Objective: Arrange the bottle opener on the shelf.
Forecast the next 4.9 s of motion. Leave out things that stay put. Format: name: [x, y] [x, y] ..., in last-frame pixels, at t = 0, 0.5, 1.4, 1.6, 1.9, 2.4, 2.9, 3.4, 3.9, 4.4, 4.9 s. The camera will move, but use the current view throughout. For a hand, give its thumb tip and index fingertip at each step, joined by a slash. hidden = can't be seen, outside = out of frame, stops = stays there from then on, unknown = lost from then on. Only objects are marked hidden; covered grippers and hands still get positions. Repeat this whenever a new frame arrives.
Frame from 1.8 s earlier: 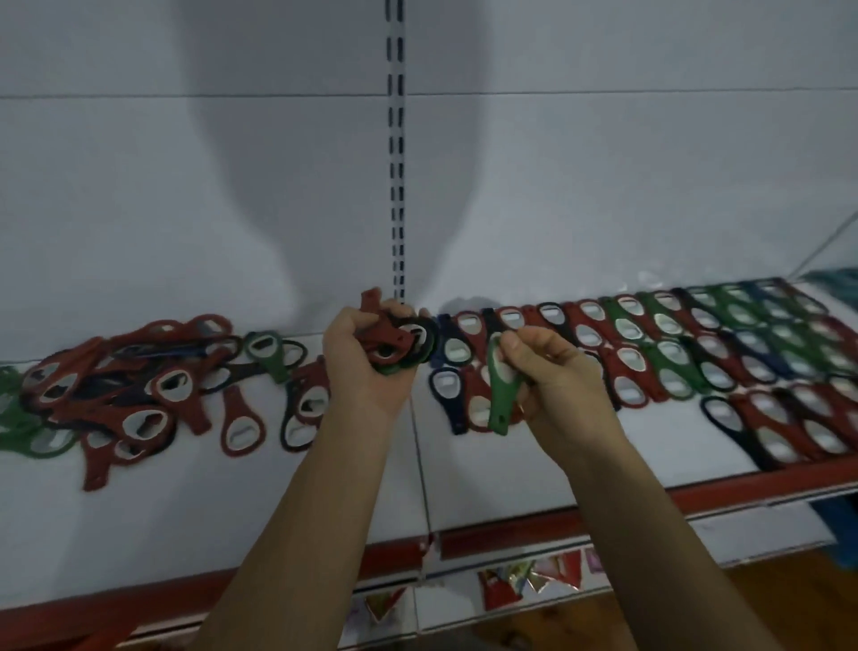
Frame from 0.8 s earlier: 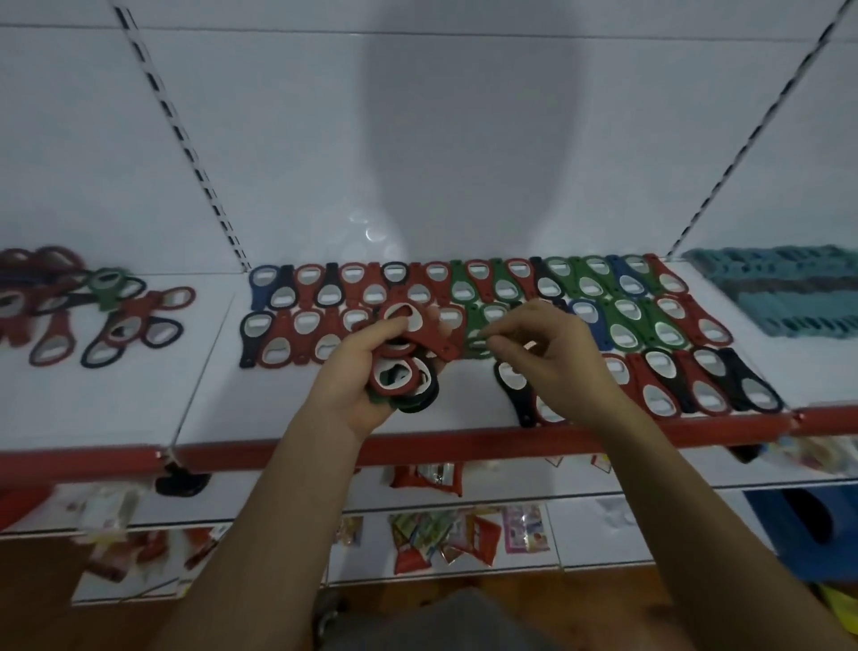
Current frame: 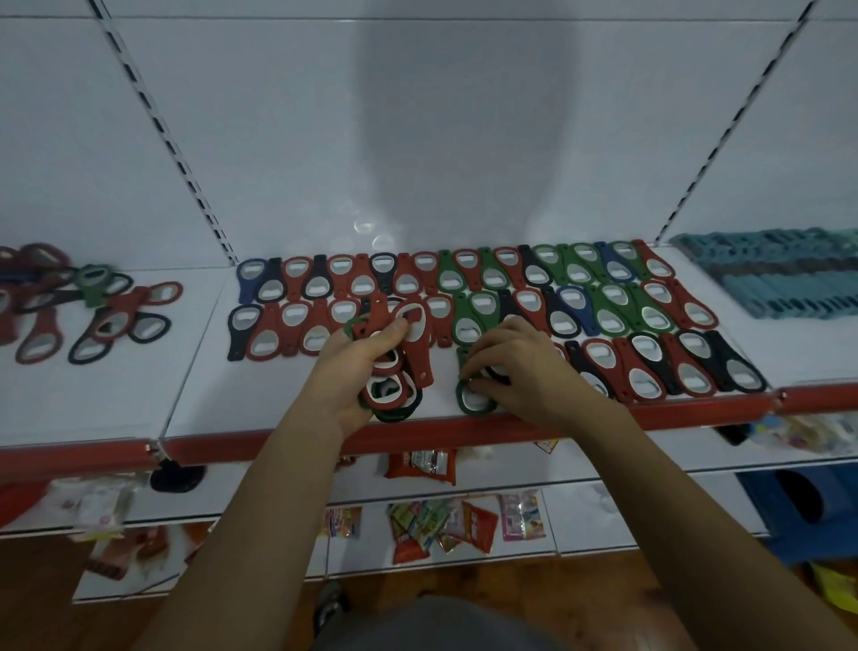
bunch of red, green and black bottle openers: [391, 368] [393, 371] [427, 361] [435, 361] [430, 355] [383, 364] [337, 346] [364, 359] [288, 364] [359, 386] [380, 388]
red bottle opener: [416, 338] [441, 339] [445, 379] stops
red bottle opener: hidden hidden hidden hidden hidden [456, 264] [414, 382] [419, 398] stops
red bottle opener: hidden hidden hidden hidden hidden hidden [339, 340] [390, 343] [370, 387] [386, 380] [400, 375]
left hand: [407, 327]/[411, 320] [401, 319]/[411, 329] [450, 394]/[428, 358] [455, 391]/[434, 357] [451, 385]/[430, 364] [436, 325]/[435, 340] [351, 318]/[351, 293] [382, 301]/[391, 302] [315, 314]/[329, 315] [380, 401]/[387, 370] [406, 402]/[396, 376]
right hand: [469, 381]/[461, 373] [443, 326]/[446, 303] [488, 361]/[484, 351] [491, 360]/[484, 349] [498, 353]/[486, 339] [492, 272]/[484, 269] [407, 336]/[404, 333] [387, 338]/[396, 319] [387, 378]/[371, 367] [420, 382]/[414, 360] [428, 382]/[417, 358]

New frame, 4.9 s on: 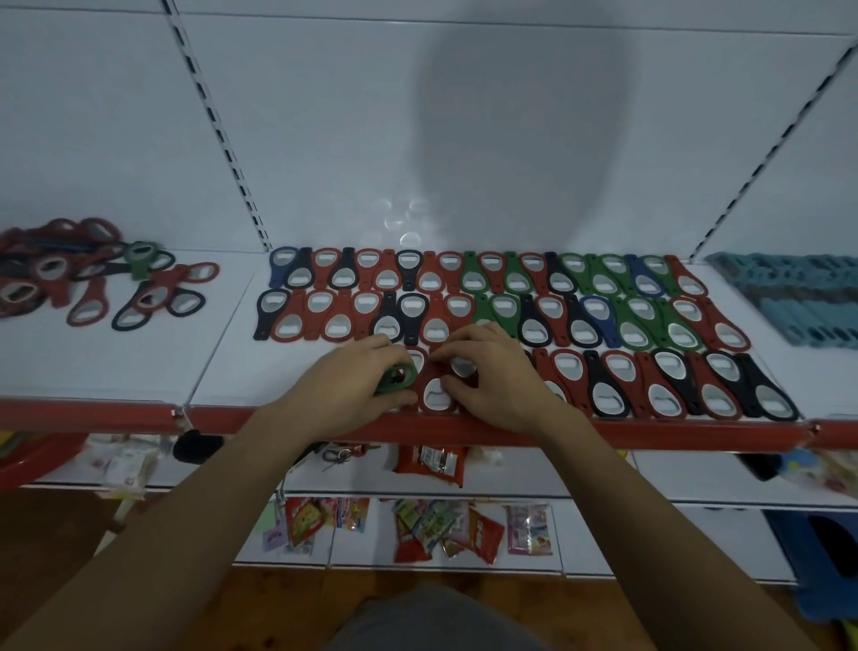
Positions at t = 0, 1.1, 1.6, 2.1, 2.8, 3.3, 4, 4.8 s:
bunch of red, green and black bottle openers: [394, 378] [322, 355] [346, 373] [350, 346] [286, 333] hidden hidden [218, 311]
red bottle opener: [414, 368] hidden [392, 370] [392, 370] [392, 370] hidden hidden hidden
black bottle opener: hidden hidden hidden [372, 332] [344, 333] [349, 372] stops
left hand: [418, 394]/[411, 368] [349, 363]/[355, 350] [366, 396]/[378, 360] [358, 368]/[383, 316] [300, 338]/[321, 319] [331, 382]/[348, 364] [330, 361]/[351, 339] [227, 303]/[254, 294]
right hand: [442, 377]/[433, 353] [366, 410]/[366, 390] [408, 364]/[413, 352] [385, 356]/[384, 322] [355, 322]/[348, 311] [371, 364]/[373, 355] [392, 361]/[395, 331] [321, 358]/[333, 347]

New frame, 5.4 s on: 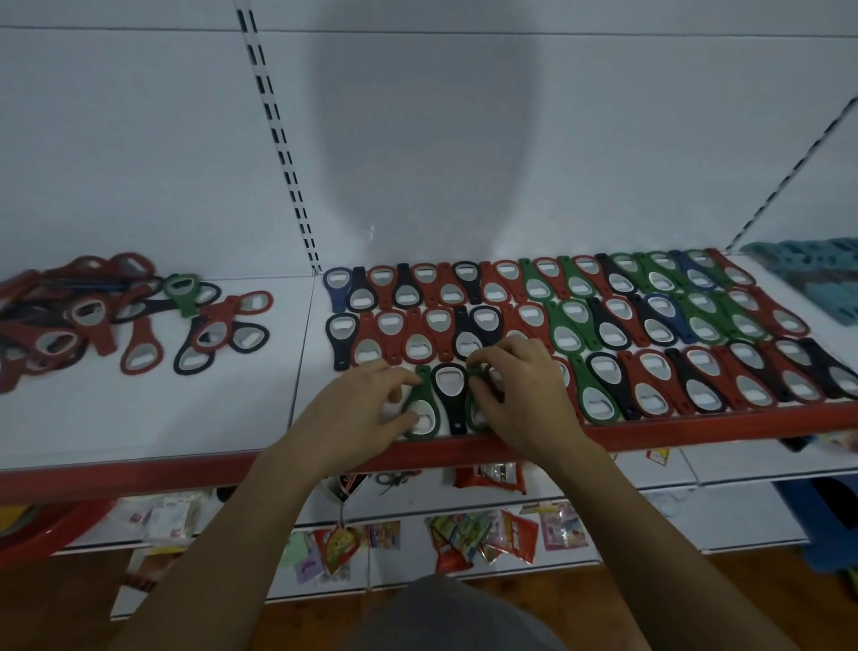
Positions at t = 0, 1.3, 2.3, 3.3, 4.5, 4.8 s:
bunch of red and dark bottle openers: hidden hidden hidden [49, 289] [7, 264] outside
left hand: [421, 410]/[424, 375] [411, 423]/[411, 409] [375, 392]/[384, 371] outside outside outside
right hand: [476, 378]/[475, 366] [473, 386]/[469, 373] [465, 377]/[463, 358] outside/[46, 278] [16, 282]/[36, 268] outside/[10, 241]

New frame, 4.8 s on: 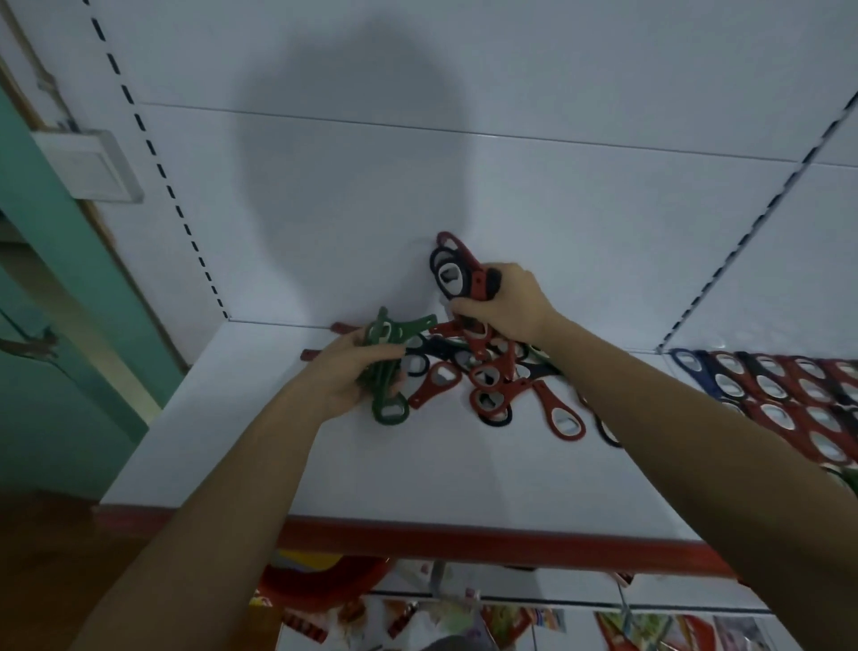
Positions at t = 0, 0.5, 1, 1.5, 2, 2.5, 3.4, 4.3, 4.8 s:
bunch of mostly green bottle openers: [386, 356] [407, 355] [419, 340] [456, 323] [491, 345] [472, 317] outside outside outside
bunch of red and dark bottle openers: [460, 273] [488, 287] [488, 284] [471, 290] [487, 309] hidden hidden hidden hidden
red bottle opener: hidden hidden [491, 270] [480, 267] [503, 291] [570, 310] outside [827, 513] [842, 518]
green bottle opener: hidden hidden hidden hidden hidden hidden [769, 378] [808, 377] [795, 375]
red bottle opener: hidden hidden hidden hidden hidden hidden [735, 454] [806, 471] [790, 468]
blue bottle opener: hidden hidden hidden hidden hidden [445, 298] [734, 371] [790, 386] [775, 384]
left hand: [406, 350]/[407, 343] [420, 343]/[421, 335] [430, 351]/[425, 318] [460, 327]/[470, 308] [478, 319]/[503, 322] [468, 313]/[457, 298] [772, 396]/[768, 392] [806, 398]/[847, 392] [810, 401]/[811, 390]
right hand: [452, 305]/[467, 302] [485, 315]/[508, 311] [488, 288]/[491, 300] [478, 288]/[470, 295] [502, 306]/[487, 319] [567, 328]/[544, 339] outside [854, 517]/[833, 511] outside/[817, 506]

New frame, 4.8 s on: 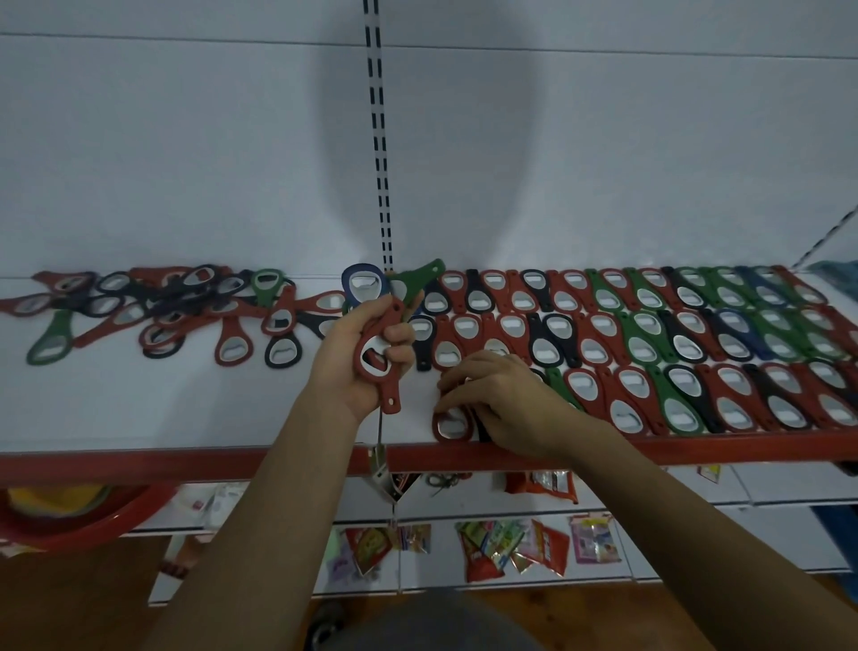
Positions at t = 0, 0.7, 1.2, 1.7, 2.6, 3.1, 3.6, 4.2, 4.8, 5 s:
bunch of mostly green bottle openers: [379, 326] [372, 341] [334, 339] [329, 344] [344, 332] [309, 307] [350, 317] [242, 272] [288, 271] [270, 255]
green bottle opener: [414, 281] [426, 286] [418, 371] [401, 413] [428, 395] stops
red bottle opener: [379, 369] [372, 391] [350, 379] [356, 371] [382, 355] [368, 342] [378, 283] [351, 287] [344, 272] [345, 276]
red bottle opener: hidden hidden hidden hidden hidden [330, 305] hidden hidden [302, 305] [317, 287]
blue bottle opener: [365, 289] [367, 300] [334, 311] [324, 318] [335, 321] [295, 298] hidden hidden [297, 269] [280, 257]
pile of assorted bottle openers: [181, 305] [181, 305] [181, 305] [181, 305] [181, 305] [181, 305] [181, 305] [111, 304] [123, 306] [123, 306]
left hand: [395, 302]/[417, 293] [396, 320]/[405, 318] [363, 330]/[374, 324] [349, 319]/[371, 316] [368, 319]/[366, 296] [327, 291]/[327, 268] [338, 336]/[350, 282] [250, 290]/[253, 252] [310, 272]/[321, 246] [295, 256]/[299, 232]
right hand: [479, 399]/[438, 406] [450, 273]/[442, 266] [413, 369]/[406, 357] [411, 402]/[384, 406] [390, 355]/[406, 354] [378, 347]/[382, 321] [378, 275]/[379, 280] [341, 296]/[353, 282] [309, 302]/[315, 289] [327, 283]/[326, 275]

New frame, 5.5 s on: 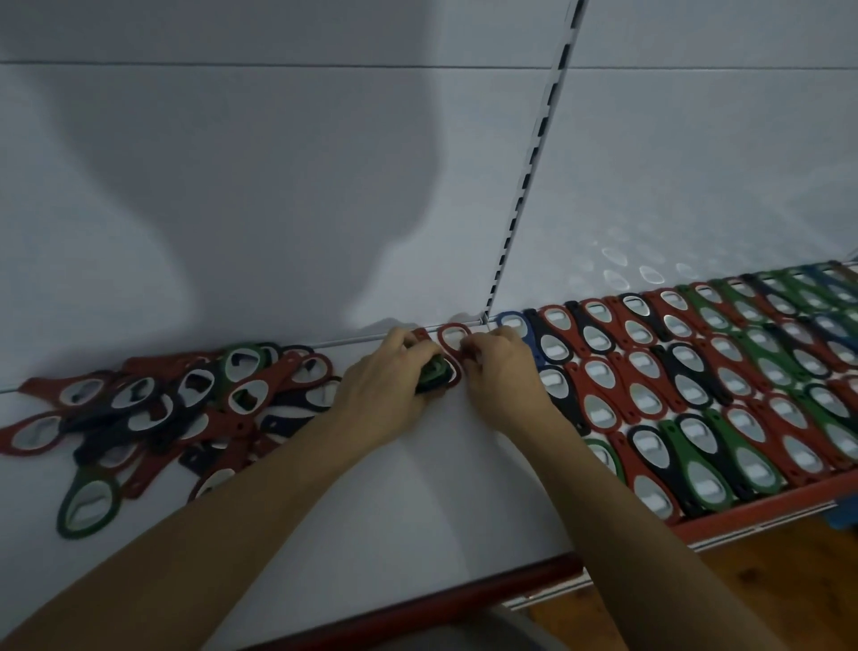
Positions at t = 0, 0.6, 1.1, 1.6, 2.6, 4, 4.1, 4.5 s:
bunch of mostly green bottle openers: [432, 373] [436, 365] [391, 338] [385, 359] [412, 361] [396, 381] stops
blue bottle opener: hidden hidden [418, 330] [422, 348] stops
left hand: [441, 384]/[438, 350] [447, 380]/[450, 349] [439, 345]/[432, 336] [394, 374]/[398, 354] [436, 389]/[427, 348] [410, 389]/[393, 366] [406, 389]/[399, 360] [406, 391]/[409, 358]
right hand: [473, 357]/[466, 346] [487, 372]/[477, 370] [430, 318]/[425, 313] [442, 324]/[429, 306] [470, 369]/[461, 335] [477, 356]/[471, 337] stops

